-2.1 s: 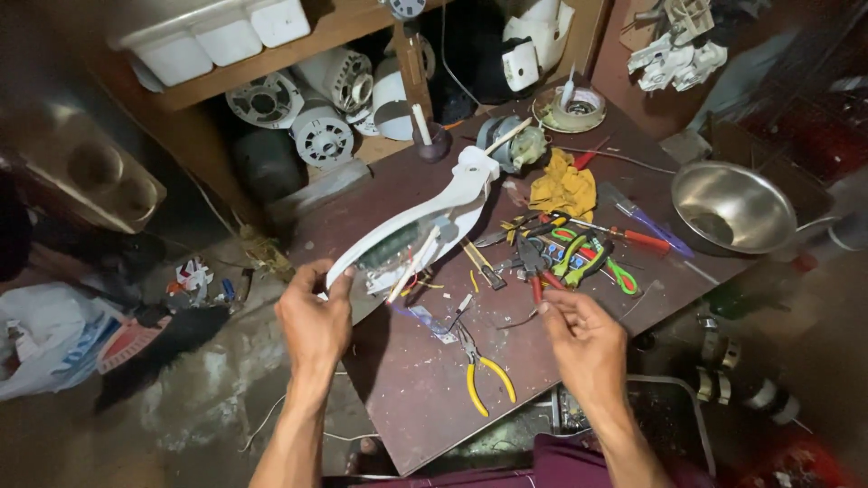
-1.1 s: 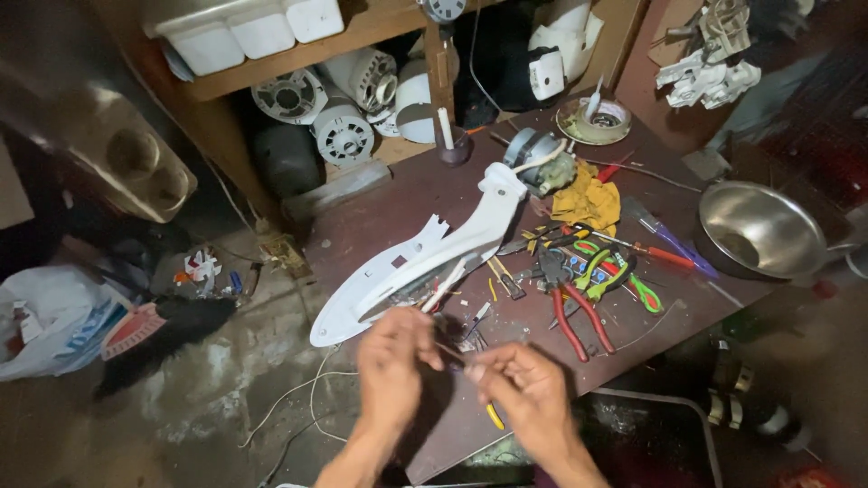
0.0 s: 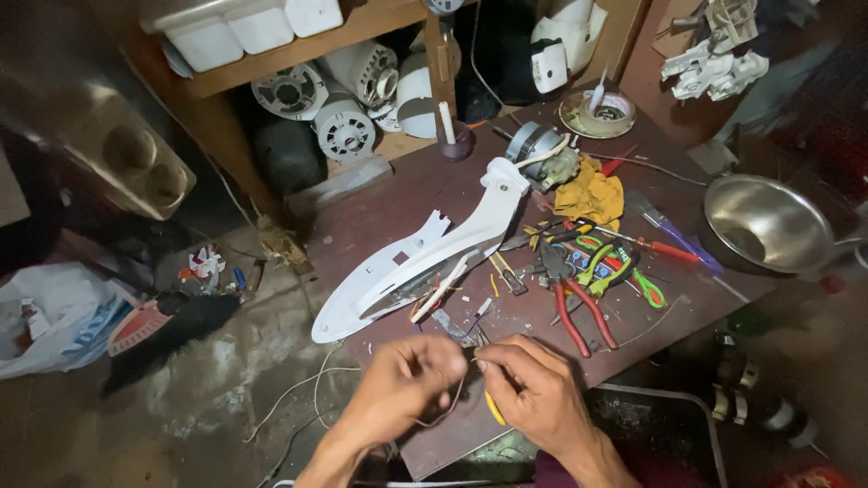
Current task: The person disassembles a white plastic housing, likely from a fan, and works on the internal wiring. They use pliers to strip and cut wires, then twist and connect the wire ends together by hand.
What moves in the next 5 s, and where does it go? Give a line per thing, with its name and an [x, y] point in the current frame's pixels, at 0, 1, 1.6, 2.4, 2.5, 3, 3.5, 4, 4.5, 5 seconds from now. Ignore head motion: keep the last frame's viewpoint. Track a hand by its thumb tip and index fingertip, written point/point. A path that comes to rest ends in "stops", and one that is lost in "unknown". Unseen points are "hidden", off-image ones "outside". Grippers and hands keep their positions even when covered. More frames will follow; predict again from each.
short brown wire: [456, 393] [407, 362] [434, 380] [445, 384] [442, 377] [465, 352] [469, 357] stops
short blue wire: [473, 325] hidden [463, 334] [461, 360] [462, 363] [484, 355] [481, 361] [480, 361] [473, 401] [463, 413]
left hand: [461, 351]/[461, 362] [397, 322]/[403, 327] [446, 332]/[451, 328] [452, 332]/[457, 334] [452, 333]/[457, 334] [465, 353]/[467, 364] [472, 359]/[475, 352] [469, 357]/[475, 357] [466, 356]/[471, 365] [469, 366]/[471, 379]
right hand: [485, 362]/[477, 357] [503, 326]/[478, 314] [503, 341]/[491, 336] [493, 357]/[480, 352] [492, 356]/[479, 350] [495, 356]/[500, 326] [489, 364]/[502, 339] [485, 365]/[504, 337] [482, 371]/[493, 345] [488, 364]/[479, 362]

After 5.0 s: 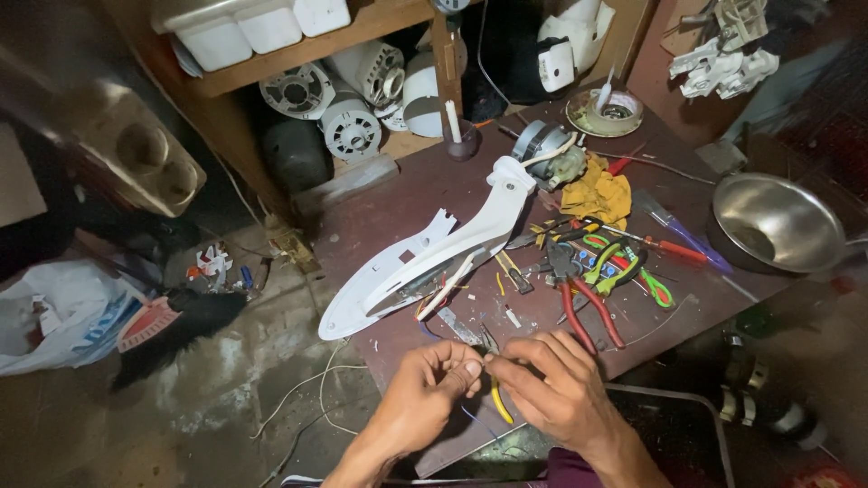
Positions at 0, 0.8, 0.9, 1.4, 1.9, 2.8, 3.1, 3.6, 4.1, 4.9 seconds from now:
short brown wire: [477, 361] [474, 368] [477, 365] [476, 368] [481, 360] [495, 378] [506, 377] [497, 392] [482, 428] [489, 392]
short blue wire: [472, 412] [476, 398] [470, 415] [466, 425] [482, 397] [487, 353] [507, 385] [498, 371] [489, 357] [469, 356]
left hand: [478, 365]/[480, 377] [468, 365]/[473, 376] [470, 360]/[472, 374] [471, 373]/[471, 384] [482, 362]/[477, 365] [484, 381]/[501, 382] [492, 375]/[502, 373] [481, 391]/[499, 396] [489, 365]/[480, 345] [475, 388]/[485, 395]
right hand: [498, 363]/[489, 361] [492, 378]/[492, 370] [498, 378]/[492, 353] [491, 376]/[485, 369] [500, 366]/[501, 370] [497, 393]/[503, 398] [524, 370]/[530, 374] [500, 401]/[510, 408] [507, 376]/[513, 374] [497, 394]/[506, 403]

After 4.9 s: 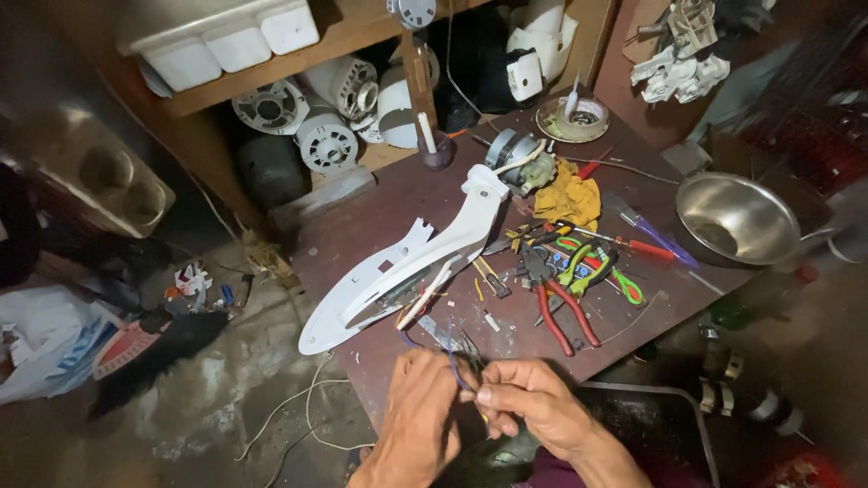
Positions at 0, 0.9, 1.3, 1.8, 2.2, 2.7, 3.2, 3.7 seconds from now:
short brown wire: [468, 393] [460, 379] [461, 402] [450, 423] [457, 377] [396, 360] [371, 362] [372, 361]
short blue wire: [448, 359] [433, 350] [431, 346] [433, 347] [433, 345] [370, 329] [335, 338] [336, 339]
left hand: [453, 390]/[463, 396] [456, 367]/[461, 377] [461, 362]/[467, 372] [467, 369]/[466, 378] [452, 364]/[457, 375] [389, 342]/[388, 342] [364, 356]/[363, 353] [363, 356]/[364, 351]
right hand: [476, 395]/[486, 404] [472, 375]/[468, 374] [482, 373]/[470, 357] [477, 378]/[477, 374] [483, 371]/[472, 363] [475, 299]/[483, 302] [470, 298]/[471, 302] [440, 292]/[440, 283]

